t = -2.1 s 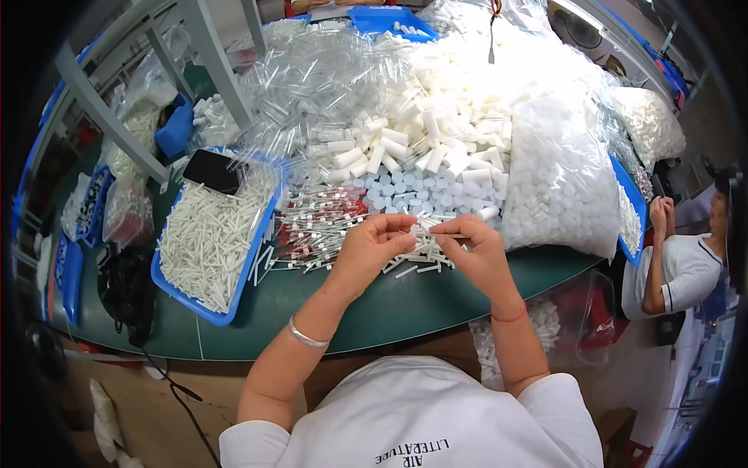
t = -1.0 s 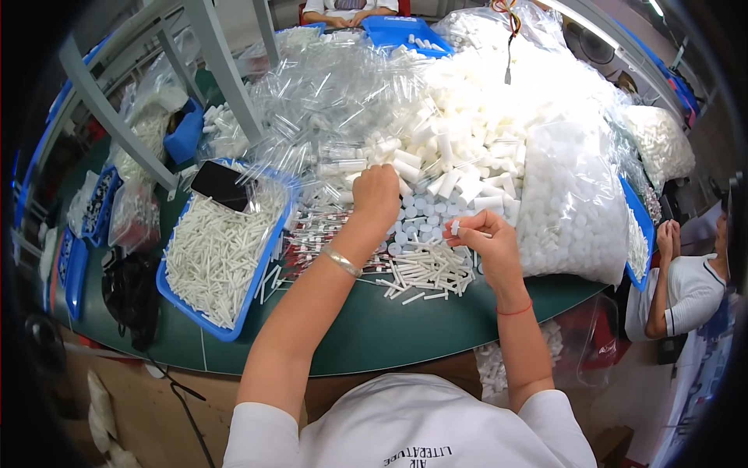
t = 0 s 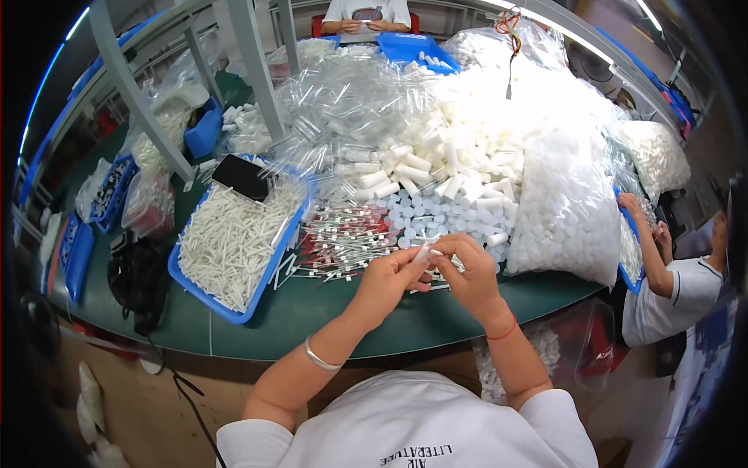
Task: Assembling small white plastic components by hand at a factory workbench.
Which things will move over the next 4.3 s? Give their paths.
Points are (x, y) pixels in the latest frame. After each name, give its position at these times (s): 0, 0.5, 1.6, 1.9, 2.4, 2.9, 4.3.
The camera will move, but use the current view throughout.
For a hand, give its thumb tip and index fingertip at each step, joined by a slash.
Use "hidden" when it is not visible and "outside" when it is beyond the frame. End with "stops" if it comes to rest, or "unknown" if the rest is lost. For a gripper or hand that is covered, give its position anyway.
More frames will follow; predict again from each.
white tube casing: (421, 256) (415, 268) (435, 232) (441, 222) (430, 237) (434, 266) hidden
clear plastic cap: hidden hidden hidden hidden (404, 235) (405, 266) hidden
left hand: (425, 260)/(432, 251) (413, 269)/(407, 247) (405, 169)/(397, 151) (379, 163)/(382, 150) (414, 248)/(419, 223) (410, 271)/(416, 258) (419, 282)/(424, 304)
right hand: (436, 258)/(437, 249) (434, 270)/(419, 251) (435, 243)/(439, 228) (443, 233)/(447, 220) (439, 247)/(434, 228) (446, 272)/(438, 254) (425, 292)/(402, 281)

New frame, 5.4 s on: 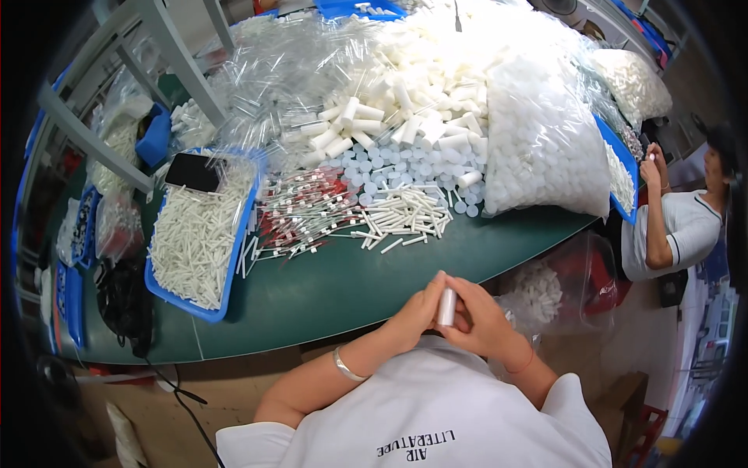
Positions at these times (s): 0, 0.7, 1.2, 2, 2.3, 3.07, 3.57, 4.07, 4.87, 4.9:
thin white stem: hidden hidden (376, 274) (352, 262) (362, 272) (419, 214) (456, 175) (444, 189) stops
red-tipped pin with white collar: hidden hidden hidden (373, 253) (378, 265) (413, 222) (432, 178) (418, 190) (420, 197) (420, 198)
left hand: (440, 270)/(460, 305) (403, 254)/(399, 252) (370, 281)/(375, 273) (360, 264)/(362, 256) (372, 271)/(370, 262) (389, 202)/(386, 189) (395, 169)/(397, 159) (399, 201)/(400, 180) (400, 215)/(397, 190) (399, 215)/(396, 190)
right hand: (441, 329)/(445, 278) (499, 308)/(501, 305) (352, 239)/(354, 234) (394, 253)/(389, 248) (393, 266)/(384, 255) (414, 231)/(412, 222) (442, 182)/(441, 175) (429, 197)/(427, 186) (431, 198)/(427, 191) (431, 199)/(428, 192)

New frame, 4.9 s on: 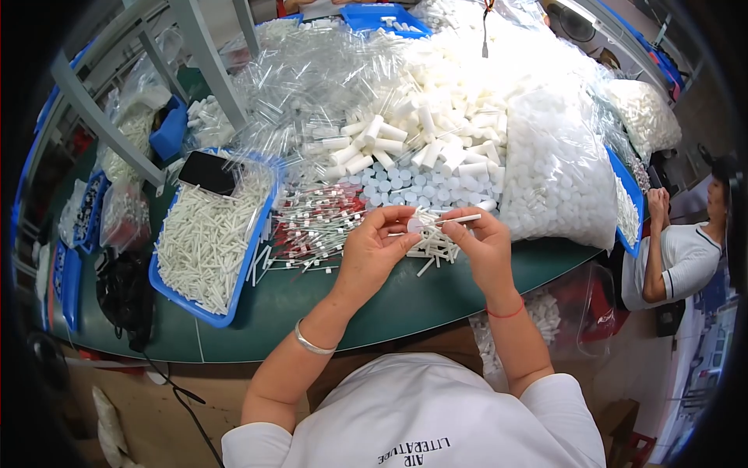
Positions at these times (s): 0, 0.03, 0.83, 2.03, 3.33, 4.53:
white tube casing: hidden hidden hidden (398, 194) (390, 213) (400, 244)
round translucent plug: (414, 225) (414, 225) (422, 234) (413, 186) hidden hidden
thin white stem: (464, 219) (464, 220) (447, 232) hidden hidden hidden
red-tipped pin with white collar: (438, 222) (438, 224) (429, 235) hidden hidden hidden
left hand: (417, 238)/(416, 214) (417, 238)/(415, 214) (423, 243)/(420, 228) (402, 199)/(399, 180) (280, 163)/(264, 147) (390, 247)/(380, 246)
right hand: (449, 224)/(446, 216) (449, 226)/(446, 218) (433, 236)/(429, 231) (418, 197)/(418, 186) (391, 224)/(391, 207) (406, 255)/(396, 237)

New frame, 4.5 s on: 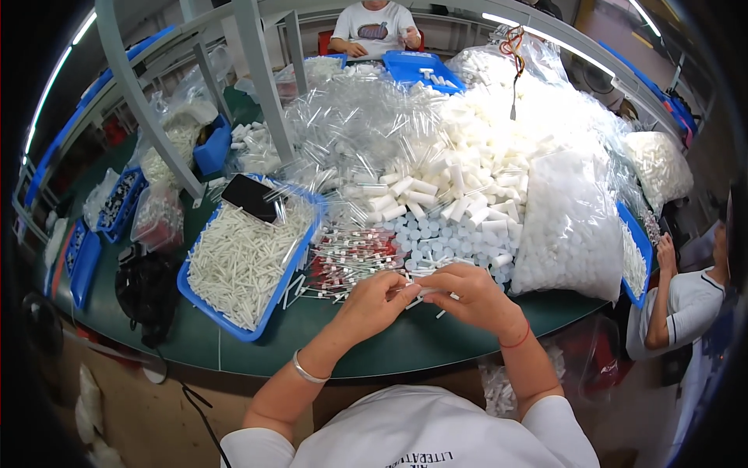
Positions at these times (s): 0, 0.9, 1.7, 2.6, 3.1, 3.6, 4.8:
white tube casing: (425, 288) hidden (413, 331) hidden hidden hidden hidden
thin white stem: hidden hidden hidden hidden (368, 315) hidden (480, 255)
red-tipped pin with white collar: hidden hidden hidden hidden hidden (363, 320) (461, 260)
left hand: (416, 290)/(406, 288) (414, 284)/(420, 309) (411, 307)/(421, 336) (373, 315)/(375, 307) (373, 325)/(376, 313) (349, 314)/(349, 308) (420, 267)/(422, 257)
right hand: (430, 298)/(424, 282) (419, 299)/(401, 280) (424, 329)/(410, 303) (503, 405)/(519, 387) (409, 313)/(408, 307) (380, 323)/(381, 320) (474, 255)/(468, 250)

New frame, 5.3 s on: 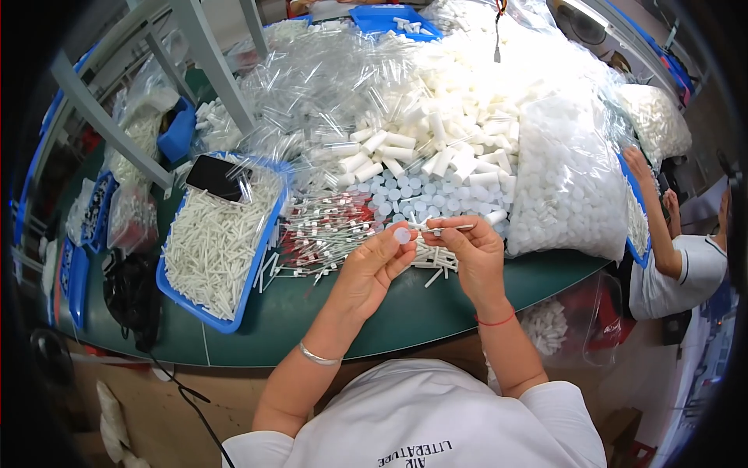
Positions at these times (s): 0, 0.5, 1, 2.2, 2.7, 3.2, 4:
round translucent plug: (402, 235) (405, 243) (414, 251) (484, 216) (472, 223) (448, 239) (432, 226)
thin white stem: (459, 228) (456, 234) (445, 248) hidden hidden hidden hidden
red-tipped pin with white collar: (435, 230) (431, 241) (424, 251) hidden hidden hidden hidden
left hand: (392, 238)/(404, 225) (399, 248)/(404, 233) (407, 257)/(409, 245) (420, 227)/(423, 221) (419, 244)/(427, 235) (421, 245)/(423, 242) (419, 231)/(414, 221)
right hand: (450, 229)/(443, 223) (443, 239)/(438, 232) (430, 253)/(429, 246) (475, 217)/(471, 216) (460, 225)/(457, 222) (438, 244)/(437, 236) (440, 244)/(440, 227)

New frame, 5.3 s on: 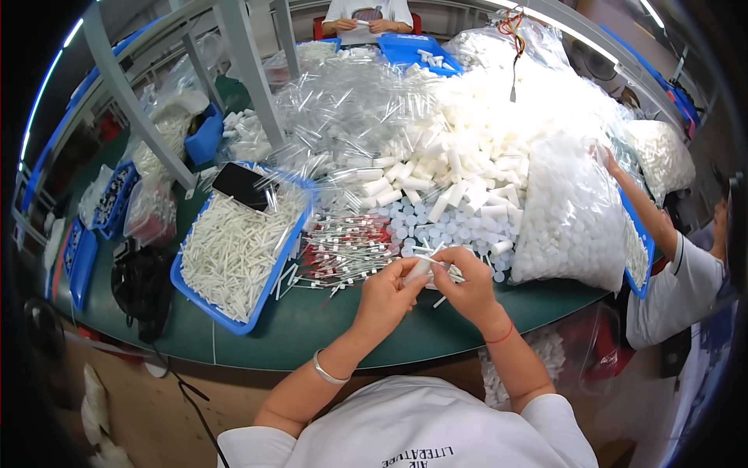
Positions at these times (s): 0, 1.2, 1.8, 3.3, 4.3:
white tube casing: (417, 271) (416, 274) (437, 235) (434, 292) (418, 319)
left hand: (423, 276)/(424, 264) (407, 261)/(402, 248) (350, 194)/(352, 181) (424, 277)/(426, 300) (418, 285)/(422, 319)
right hand: (436, 267)/(438, 259) (421, 282)/(416, 265) (441, 244)/(439, 227) (429, 296)/(423, 279) (429, 297)/(403, 280)

